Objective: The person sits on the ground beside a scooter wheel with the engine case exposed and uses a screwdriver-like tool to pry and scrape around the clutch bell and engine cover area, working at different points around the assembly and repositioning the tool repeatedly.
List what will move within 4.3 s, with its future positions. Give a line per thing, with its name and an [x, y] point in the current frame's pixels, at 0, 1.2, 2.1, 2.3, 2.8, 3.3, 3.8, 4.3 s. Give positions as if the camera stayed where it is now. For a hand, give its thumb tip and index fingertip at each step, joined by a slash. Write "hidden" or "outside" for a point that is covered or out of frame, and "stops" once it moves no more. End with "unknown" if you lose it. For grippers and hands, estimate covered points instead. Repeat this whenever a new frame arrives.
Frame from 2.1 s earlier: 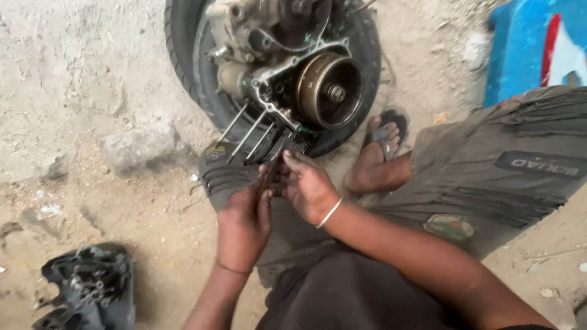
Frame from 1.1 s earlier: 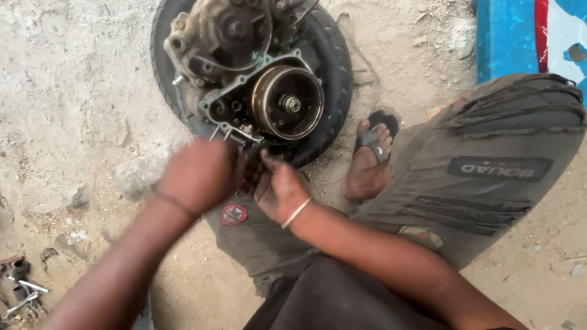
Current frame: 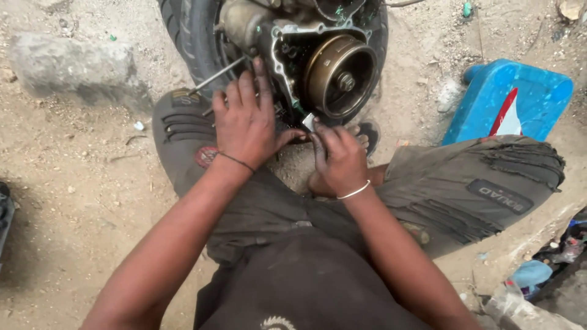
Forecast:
metal scraper with yellow handle: [319, 136] [313, 125] [311, 164] [319, 161] [320, 125] [315, 125] [324, 139] [322, 131]
left hand: [302, 132]/[252, 60] [302, 137]/[256, 63] [291, 119]/[271, 66] [284, 112]/[269, 71] [306, 138]/[268, 68] [311, 135]/[264, 69] [310, 140]/[272, 73] [312, 128]/[271, 88]
right hand: [320, 143]/[320, 125] [306, 128]/[315, 116] [306, 175]/[311, 146] [317, 174]/[319, 156] [316, 131]/[321, 114] [314, 134]/[316, 114] [321, 146]/[329, 125] [317, 142]/[321, 123]

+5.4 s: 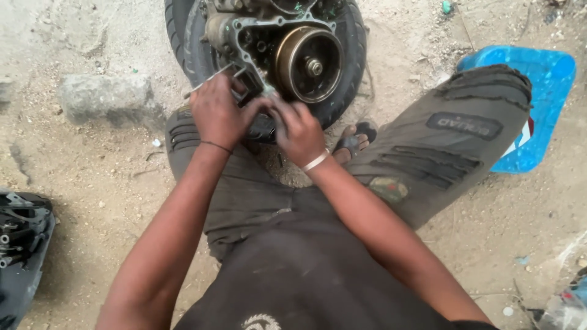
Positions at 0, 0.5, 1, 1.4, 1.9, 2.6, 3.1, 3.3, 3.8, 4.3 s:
metal scraper with yellow handle: [278, 109] [288, 120] [283, 112] [284, 109] [297, 116] [289, 117] [295, 119] [294, 114] [289, 108] [290, 108]
left hand: [269, 101]/[235, 90] [275, 117]/[240, 96] [272, 107]/[238, 97] [274, 102]/[241, 89] [270, 103]/[248, 95] [283, 124]/[247, 95] [282, 128]/[248, 95] [285, 127]/[250, 98] [284, 125]/[251, 98] [281, 122]/[249, 93]
right hand: [276, 116]/[275, 99] [283, 124]/[286, 108] [278, 116]/[279, 104] [279, 113]/[278, 95] [289, 117]/[296, 99] [286, 118]/[284, 99] [291, 121]/[292, 106] [287, 116]/[290, 102] [286, 115]/[287, 97] [284, 111]/[287, 98]

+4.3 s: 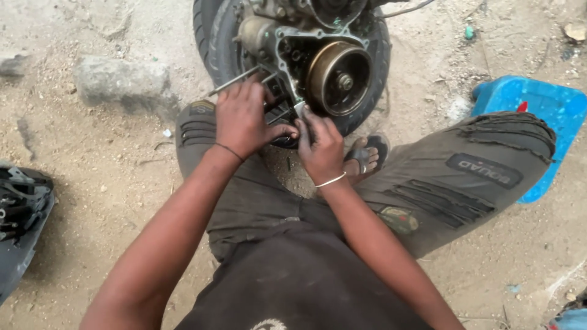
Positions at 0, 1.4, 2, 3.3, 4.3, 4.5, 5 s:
metal scraper with yellow handle: [305, 121] [306, 119] [306, 115] [305, 118] [303, 116] [298, 106] [302, 115]
left hand: [295, 134]/[266, 101] [298, 127]/[266, 97] [299, 125]/[267, 98] [293, 109]/[268, 94] [295, 114]/[266, 92] [295, 110]/[267, 90] [298, 119]/[262, 85]
right hand: [299, 124]/[304, 110] [304, 127]/[304, 106] [305, 124]/[305, 104] [301, 121]/[303, 102] [300, 120]/[302, 103] [298, 120]/[298, 96] [301, 128]/[301, 103]

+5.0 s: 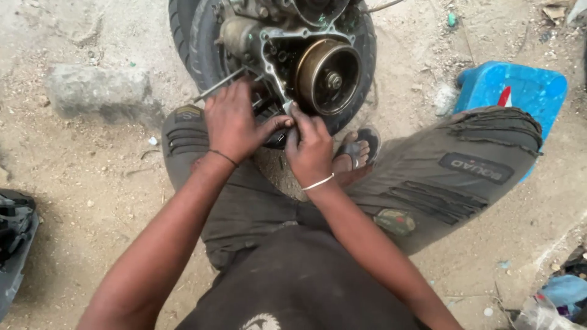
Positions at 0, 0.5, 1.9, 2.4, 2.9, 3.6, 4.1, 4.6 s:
metal scraper with yellow handle: [294, 118] [294, 121] [323, 162] [285, 163] [322, 176] [337, 120] [342, 113] [338, 111]
left hand: [290, 123]/[250, 88] [291, 121]/[250, 89] [269, 115]/[246, 92] [278, 182]/[273, 188] [299, 174]/[288, 168] [256, 108]/[217, 87] [254, 106]/[217, 91] [254, 104]/[213, 84]
right hand: [295, 131]/[293, 107] [295, 135]/[293, 109] [316, 157]/[327, 134] [312, 143]/[299, 151] [321, 155]/[318, 150] [325, 115]/[329, 113] [328, 110]/[333, 107] [328, 109]/[329, 110]

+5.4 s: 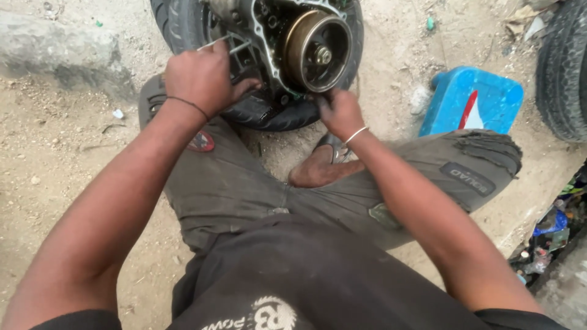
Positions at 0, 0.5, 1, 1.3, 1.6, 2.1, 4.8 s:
metal scraper with yellow handle: [327, 101] [317, 98] [337, 128] [327, 103] [325, 104] [323, 100] [303, 120]
left hand: [257, 85]/[213, 55] [257, 81]/[215, 49] [266, 85]/[228, 57] stops
right hand: [316, 98]/[315, 99] [306, 93]/[303, 91] [312, 134]/[312, 124] [321, 102]/[325, 101] [319, 101]/[322, 103] [313, 98]/[314, 99] [302, 127]/[306, 112]

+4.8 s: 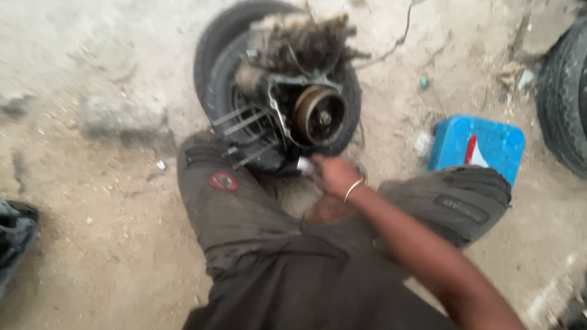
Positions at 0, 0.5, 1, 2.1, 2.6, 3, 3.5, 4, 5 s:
metal scraper with yellow handle: [314, 169] [339, 153] [332, 152] [331, 151] [327, 157] [320, 152] [330, 162] [332, 161] [329, 166]
right hand: [312, 174]/[316, 161] [328, 157]/[339, 149] [331, 159]/[335, 152] [330, 158]/[336, 158] [316, 159]/[324, 172] [311, 154]/[316, 165] [326, 158]/[333, 167] [330, 160]/[335, 163] [325, 165]/[329, 166]

